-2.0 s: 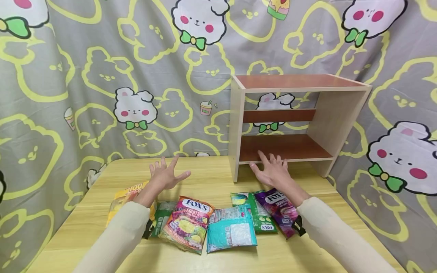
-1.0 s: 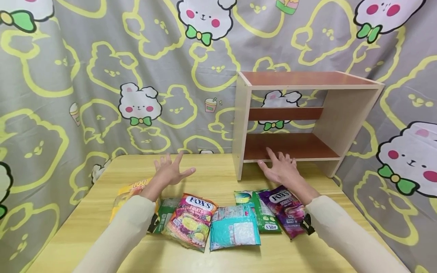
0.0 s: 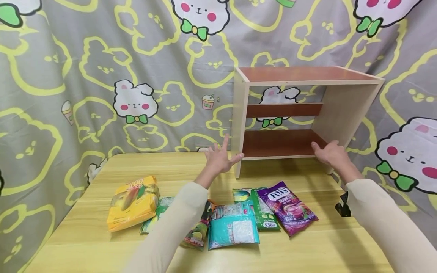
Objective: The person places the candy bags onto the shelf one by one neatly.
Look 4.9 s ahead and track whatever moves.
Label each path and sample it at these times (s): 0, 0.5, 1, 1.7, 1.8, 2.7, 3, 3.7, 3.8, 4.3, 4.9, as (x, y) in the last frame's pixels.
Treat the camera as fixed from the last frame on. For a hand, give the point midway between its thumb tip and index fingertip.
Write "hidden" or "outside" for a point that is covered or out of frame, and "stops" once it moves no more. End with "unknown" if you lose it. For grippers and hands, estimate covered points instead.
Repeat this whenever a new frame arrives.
small wooden shelf with brown boards: (296, 111) (296, 112) (296, 112) (296, 111) (296, 111) (295, 112) (295, 112) (276, 112) (270, 112) (250, 113) (227, 113)
left hand: (235, 144) (237, 146) (241, 150) (242, 153) (242, 154) (242, 156) (241, 157) (224, 158) (221, 157) (201, 157) (179, 156)
right hand: (330, 142) (344, 148) (341, 151) (339, 151) (339, 152) (340, 153) (339, 152) (322, 151) (319, 151) (297, 153) (277, 153)

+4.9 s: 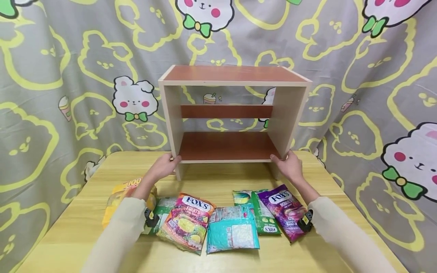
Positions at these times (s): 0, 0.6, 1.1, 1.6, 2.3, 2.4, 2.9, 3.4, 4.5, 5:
right hand: (279, 155) (275, 155) (277, 155) (279, 157) (279, 157) (279, 157) (279, 157) (279, 156) (279, 158) (279, 167)

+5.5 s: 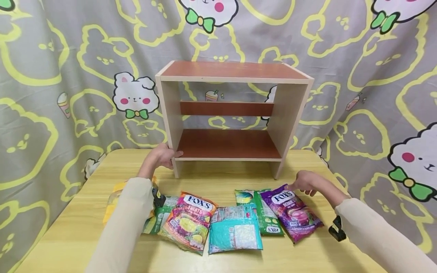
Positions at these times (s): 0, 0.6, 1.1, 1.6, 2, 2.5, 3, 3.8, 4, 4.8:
purple Fox's berries candy bag: (291, 212) (291, 212) (291, 211) (291, 211) (292, 209) (292, 206) (292, 204) (293, 199) (293, 199) (292, 195)
right hand: (294, 189) (298, 206) (297, 206) (297, 206) (298, 203) (297, 201) (297, 197) (296, 195) (296, 195) (293, 192)

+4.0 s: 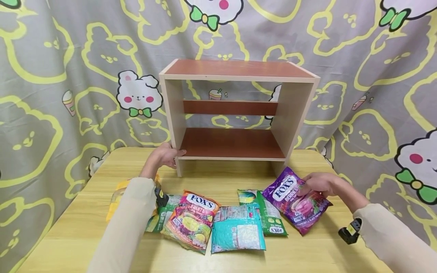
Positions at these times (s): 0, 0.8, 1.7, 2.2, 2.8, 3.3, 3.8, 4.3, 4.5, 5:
purple Fox's berries candy bag: (297, 199) (296, 196) (285, 182) (276, 181) (263, 164) (258, 137) (254, 122) (251, 98) (250, 89) (253, 73)
right hand: (300, 196) (297, 192) (287, 176) (277, 171) (267, 154) (266, 126) (260, 109) (258, 79) (257, 68) (268, 51)

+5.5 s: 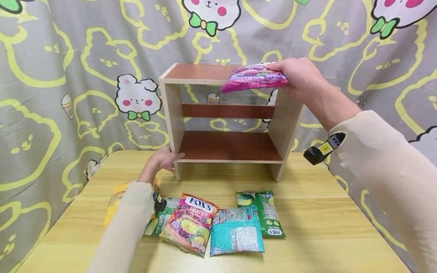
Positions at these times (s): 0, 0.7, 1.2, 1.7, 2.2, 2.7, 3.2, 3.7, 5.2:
purple Fox's berries candy bag: (254, 77) (255, 77) (256, 80) (256, 77) (257, 74) (257, 73) (255, 72) (251, 71) (191, 69)
right hand: (269, 61) (272, 62) (274, 64) (269, 72) (270, 72) (268, 70) (257, 80) (249, 83) (184, 82)

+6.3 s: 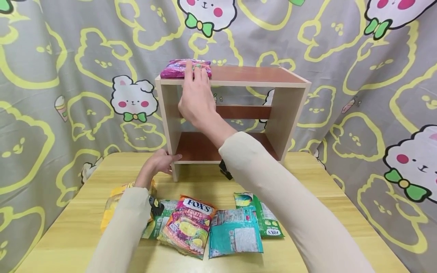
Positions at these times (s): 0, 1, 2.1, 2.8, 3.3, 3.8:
right hand: (186, 75) (221, 96) (261, 165) (268, 192) (266, 198) (265, 201)

